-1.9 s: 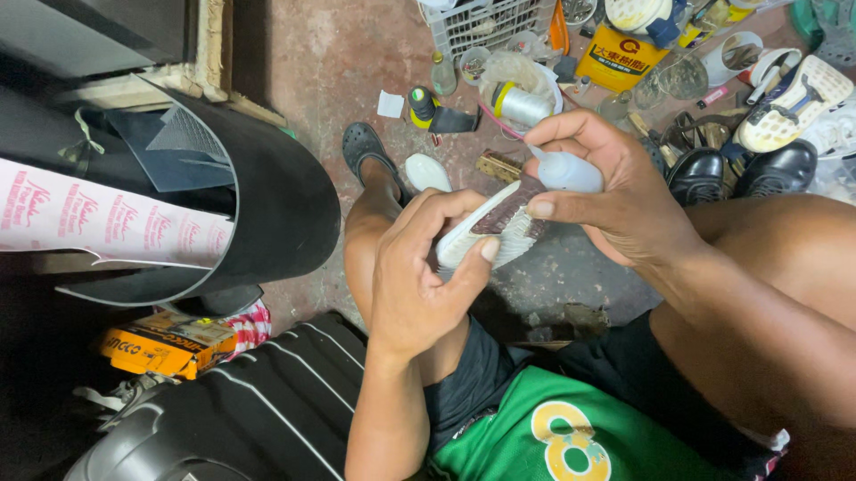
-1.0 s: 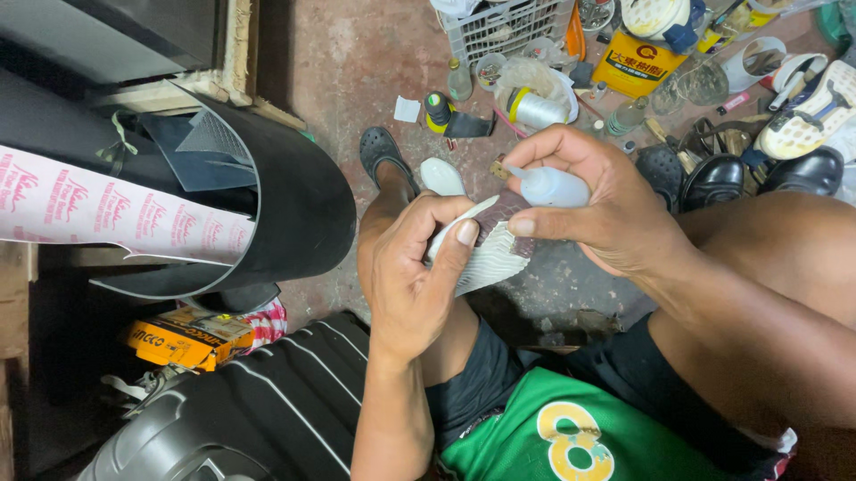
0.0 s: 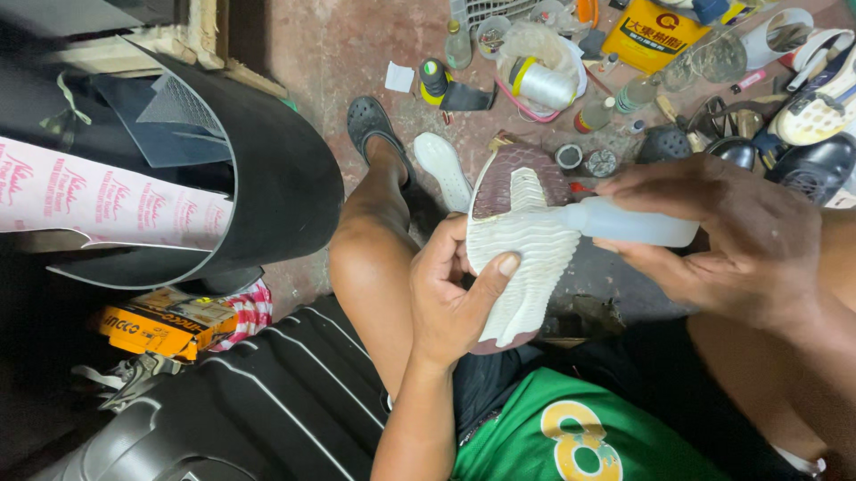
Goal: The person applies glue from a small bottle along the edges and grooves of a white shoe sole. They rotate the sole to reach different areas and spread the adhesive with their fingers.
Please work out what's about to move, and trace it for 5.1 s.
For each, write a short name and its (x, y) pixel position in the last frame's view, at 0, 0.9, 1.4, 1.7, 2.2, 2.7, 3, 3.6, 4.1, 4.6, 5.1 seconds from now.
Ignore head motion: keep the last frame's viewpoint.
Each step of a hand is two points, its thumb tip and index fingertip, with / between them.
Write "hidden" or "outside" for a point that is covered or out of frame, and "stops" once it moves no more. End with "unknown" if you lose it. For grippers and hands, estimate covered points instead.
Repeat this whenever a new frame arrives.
white and maroon shoe sole: (519, 240) (520, 244) (521, 248) (521, 247) (522, 253) (526, 262) (529, 251) (541, 249) (551, 237) (524, 188) (512, 181)
small translucent glue bottle: (629, 223) (602, 227) (595, 229) (595, 228) (629, 202) (576, 146) (582, 159) (577, 173) (578, 168) (570, 227) (559, 230)
left hand: (513, 259)/(500, 229) (516, 261)/(502, 226) (518, 257)/(503, 227) (518, 257)/(506, 225) (508, 255)/(501, 228) (518, 249)/(499, 205) (481, 230)/(502, 222) (487, 248)/(511, 225) (510, 242)/(528, 217) (486, 237)/(492, 196) (472, 237)/(473, 194)
right hand: (599, 240)/(628, 193) (582, 243)/(602, 198) (574, 244)/(599, 201) (573, 241)/(595, 197) (616, 237)/(631, 174) (552, 179)/(560, 121) (545, 200)/(559, 130) (543, 214)/(547, 151) (551, 199)/(559, 137) (554, 240)/(572, 205) (556, 239)/(558, 200)

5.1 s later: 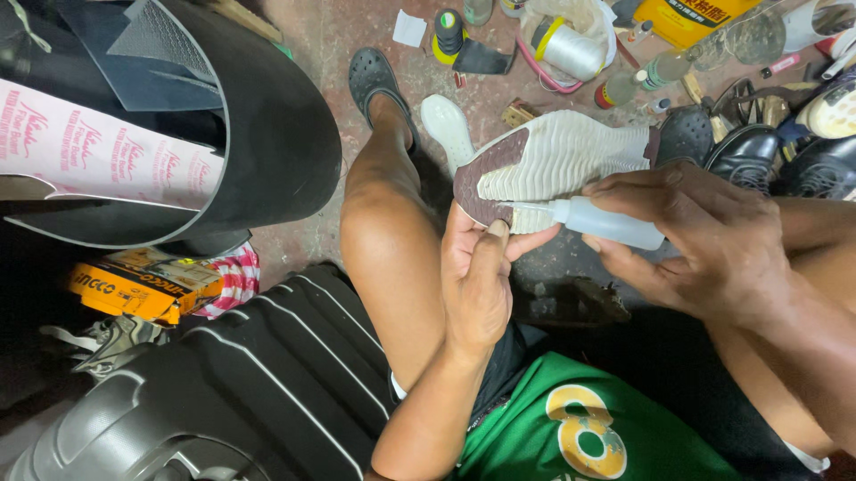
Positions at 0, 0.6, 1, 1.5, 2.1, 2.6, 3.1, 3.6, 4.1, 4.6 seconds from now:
white and maroon shoe sole: (551, 163) (551, 162) (552, 164) (552, 167) (557, 204) (555, 205) (559, 206) stops
small translucent glue bottle: (605, 222) (603, 223) (605, 223) (618, 220) (642, 212) (637, 216) (644, 216) (659, 214) (642, 224) (641, 225)
left hand: (499, 222)/(504, 175) (503, 223)/(507, 175) (505, 223)/(508, 175) (510, 227)/(513, 176) (524, 235)/(536, 211) (523, 236)/(536, 208) (527, 236)/(541, 216) stops
right hand: (597, 231)/(611, 188) (591, 234)/(606, 188) (593, 233)/(607, 187) (605, 227)/(624, 187) (628, 219)/(649, 177) (623, 224)/(641, 179) (629, 223)/(645, 180) (644, 224)/(661, 176) (629, 230)/(645, 189) (625, 233)/(642, 188)

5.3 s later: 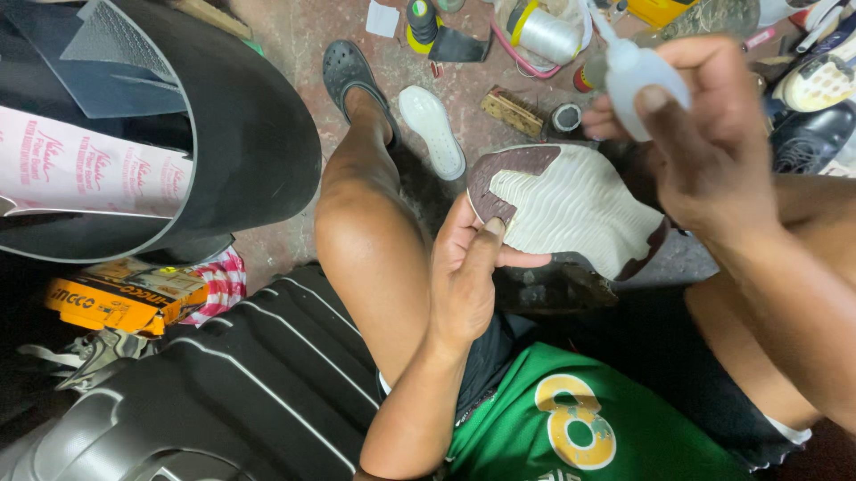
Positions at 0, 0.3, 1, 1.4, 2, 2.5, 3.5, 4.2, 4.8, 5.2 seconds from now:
white and maroon shoe sole: (564, 207) (542, 202) (537, 196) (523, 194) (533, 214) (532, 218) (540, 220) (588, 242) (567, 234) (551, 225)
small translucent glue bottle: (643, 84) (593, 102) (596, 102) (584, 119) (579, 123) (568, 132) (580, 143) (583, 147) (629, 183) (610, 207)
left hand: (498, 220)/(513, 182) (495, 213)/(509, 186) (486, 190)/(489, 176) (469, 171)/(477, 169) (477, 187)/(478, 177) (436, 166)/(454, 202) (509, 203)/(492, 196) (471, 192)/(518, 194) (468, 200)/(515, 192) (459, 190)/(517, 184)
right hand: (645, 95)/(649, 72) (566, 150)/(579, 74) (563, 152)/(573, 79) (548, 164)/(563, 95) (553, 166)/(556, 106) (543, 183)/(542, 115) (547, 198)/(551, 124) (560, 207)/(545, 138) (617, 208)/(642, 162) (605, 220)/(601, 174)

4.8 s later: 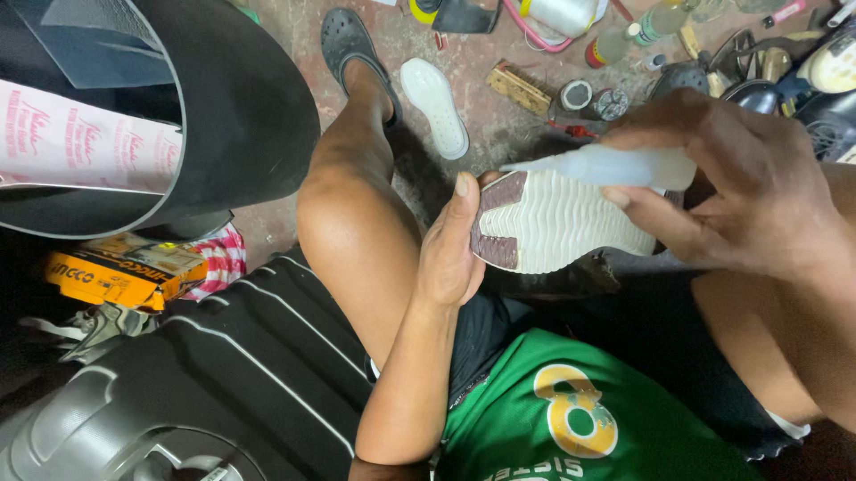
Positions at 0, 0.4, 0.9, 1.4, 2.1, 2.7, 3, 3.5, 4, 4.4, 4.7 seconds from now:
white and maroon shoe sole: (562, 220) (545, 210) (549, 203) (550, 206) (556, 223) (559, 223) (566, 221) (572, 180) (560, 113) (584, 100) (594, 93)
small translucent glue bottle: (626, 167) (605, 192) (624, 191) (621, 194) (633, 193) (640, 193) (669, 188) (804, 34) outside outside outside
left hand: (459, 183)/(510, 176) (450, 172)/(511, 167) (448, 184)/(502, 177) (445, 191)/(494, 177) (452, 190)/(510, 187) (458, 189)/(512, 184) (457, 190)/(511, 183) (422, 198)/(499, 185) (405, 204)/(473, 148) (448, 196)/(489, 151) (482, 195)/(495, 161)
right hand: (612, 193)/(640, 145) (600, 207)/(596, 157) (618, 214)/(610, 158) (610, 212)/(606, 157) (645, 222)/(624, 159) (652, 216)/(631, 158) (659, 216)/(650, 155) (731, 77)/(764, 15) (772, 2)/outside outside outside

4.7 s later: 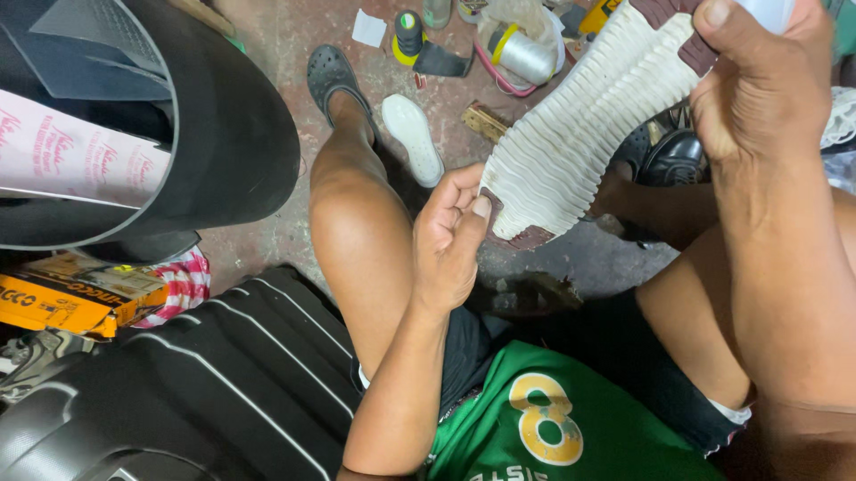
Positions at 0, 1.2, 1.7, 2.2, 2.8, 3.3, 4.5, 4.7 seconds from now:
white and maroon shoe sole: (588, 114) (589, 120) (592, 130) (594, 165) (417, 63) (386, 97) (389, 111) (388, 110)
small translucent glue bottle: (765, 11) hidden hidden hidden (696, 88) (637, 141) (604, 161) (604, 160)
left hand: (484, 203)/(496, 172) (497, 205)/(501, 177) (501, 223)/(508, 176) (524, 202)/(551, 201) (414, 148)/(438, 92) (413, 165)/(413, 104) (422, 175)/(416, 123) (420, 178)/(415, 124)

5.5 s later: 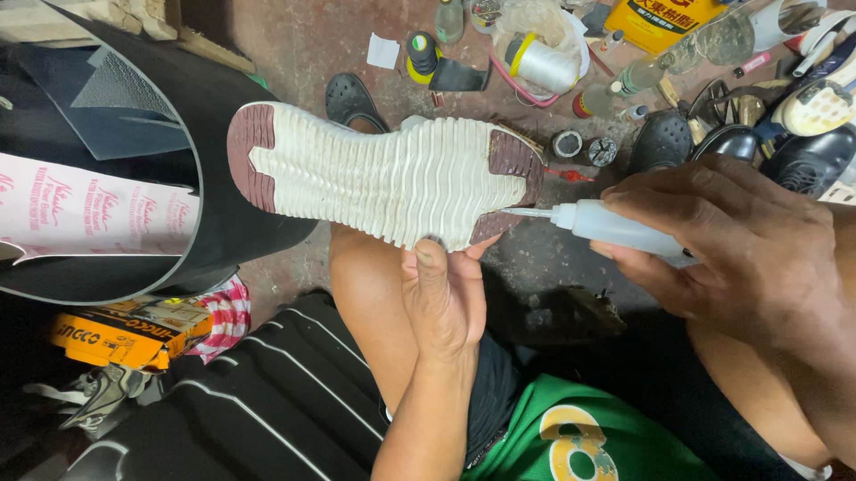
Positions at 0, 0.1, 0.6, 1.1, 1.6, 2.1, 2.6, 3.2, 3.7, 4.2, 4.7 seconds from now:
white and maroon shoe sole: (383, 178) (384, 177) (393, 171) (395, 163) (427, 161) (411, 155) (416, 158) (420, 151) (537, 193) (538, 204) (540, 228)
small translucent glue bottle: (618, 227) (619, 228) (666, 148) (581, 160) (568, 164) (559, 176) (560, 176) (574, 175) (610, 150) (626, 139) (585, 144)
left hand: (415, 252)/(396, 177) (414, 255)/(393, 176) (405, 249)/(392, 172) (412, 247)/(427, 172) (476, 229)/(457, 176) (476, 222)/(455, 176) (489, 234)/(466, 170) (494, 240)/(471, 175) (525, 269)/(464, 211) (591, 270)/(497, 146) (620, 280)/(450, 144)
right hand: (603, 246)/(619, 183) (607, 242)/(622, 181) (630, 186)/(639, 131) (548, 203)/(543, 126) (528, 207)/(534, 136) (519, 223)/(523, 159) (517, 218)/(524, 163) (529, 221)/(533, 159) (576, 199)/(564, 145) (597, 177)/(573, 139) (557, 226)/(537, 102)

